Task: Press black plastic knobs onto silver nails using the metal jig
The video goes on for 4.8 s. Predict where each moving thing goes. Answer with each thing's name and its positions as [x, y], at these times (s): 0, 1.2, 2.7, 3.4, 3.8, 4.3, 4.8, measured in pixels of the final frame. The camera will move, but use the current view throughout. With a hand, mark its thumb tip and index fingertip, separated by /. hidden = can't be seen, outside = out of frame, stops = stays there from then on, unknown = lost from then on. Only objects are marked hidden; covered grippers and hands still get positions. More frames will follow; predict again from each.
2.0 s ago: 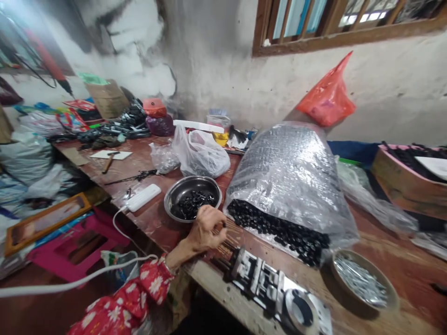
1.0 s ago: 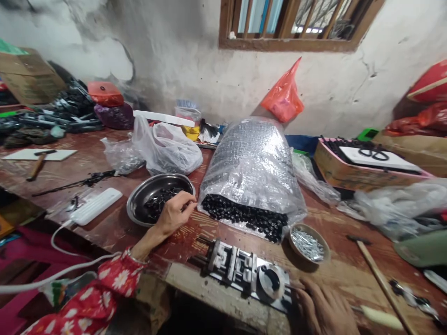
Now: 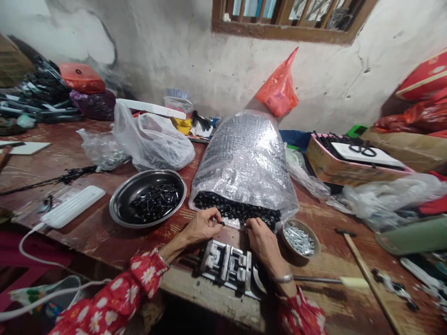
left hand: [219, 227]/[220, 225] [214, 260]/[214, 259] [224, 216]/[225, 217] [217, 250]/[223, 249] [214, 250]/[219, 249] [214, 250]/[217, 250] [216, 240]/[217, 242]
right hand: [251, 228]/[247, 228] [244, 275]/[237, 270] [245, 226]/[242, 226] [249, 264]/[243, 264] [244, 262]/[239, 261] [242, 257]/[240, 262] [260, 245]/[256, 247]

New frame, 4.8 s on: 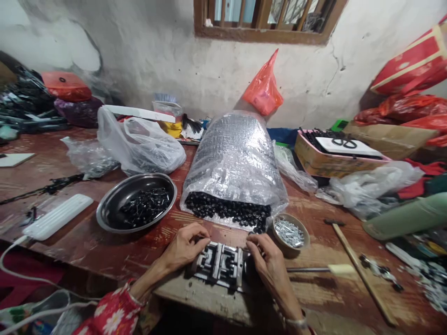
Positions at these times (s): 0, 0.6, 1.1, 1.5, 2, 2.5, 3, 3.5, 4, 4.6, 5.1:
left hand: [207, 239]/[208, 241] [212, 214]/[213, 211] [212, 217]/[213, 218] stops
right hand: [250, 240]/[247, 243] [253, 237]/[253, 239] [253, 237]/[251, 239] [276, 232]/[271, 230] [287, 231]/[281, 232] [284, 232]/[283, 237] [286, 226]/[283, 229] [284, 229]/[283, 233] [230, 252]/[223, 255] [225, 256]/[220, 257] [221, 268]/[217, 266]

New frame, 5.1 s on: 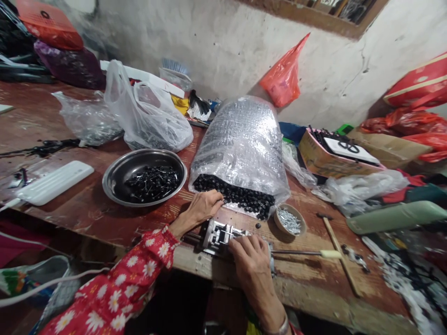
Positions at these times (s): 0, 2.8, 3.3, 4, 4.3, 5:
nail with black knobs attached: hidden hidden [217, 241] [177, 196] hidden hidden
left hand: [221, 201]/[222, 203] [214, 242]/[221, 225] [218, 243]/[224, 242] [189, 194]/[188, 195] [169, 183]/[166, 179] [218, 203]/[220, 204]

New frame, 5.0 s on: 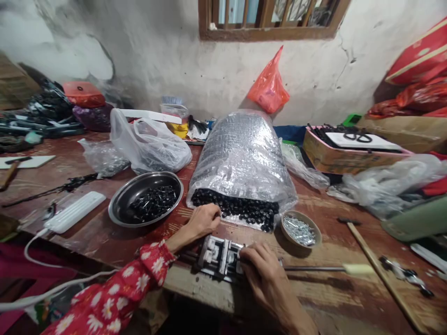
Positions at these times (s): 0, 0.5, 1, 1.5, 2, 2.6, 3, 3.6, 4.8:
left hand: [216, 217]/[219, 218] [213, 250]/[221, 250] [212, 258]/[213, 255] [213, 247]/[215, 248] [224, 216]/[224, 216] [212, 239]/[219, 237] [211, 246]/[217, 245] [213, 244]/[219, 245] [213, 242]/[217, 242]
right hand: [248, 261]/[240, 258] [244, 270]/[234, 263] [241, 269]/[234, 260] [244, 262]/[238, 259] [252, 221]/[249, 222] [253, 242]/[252, 243] [244, 253]/[240, 256] [240, 250]/[238, 254] [295, 228]/[291, 233]

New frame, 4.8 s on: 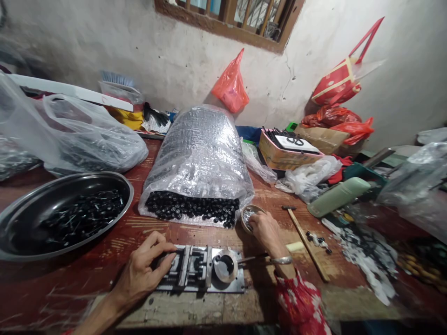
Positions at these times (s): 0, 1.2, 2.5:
right hand: [252, 221]/[249, 226] [262, 214]/[261, 216] [195, 253]/[191, 258]

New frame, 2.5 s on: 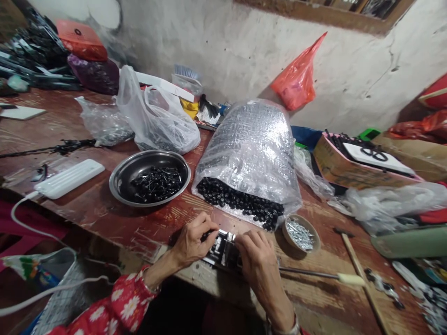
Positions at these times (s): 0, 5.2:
left hand: [216, 231]/[220, 233] [209, 203]/[212, 201]
right hand: [240, 243]/[235, 245] [277, 265]/[277, 253]

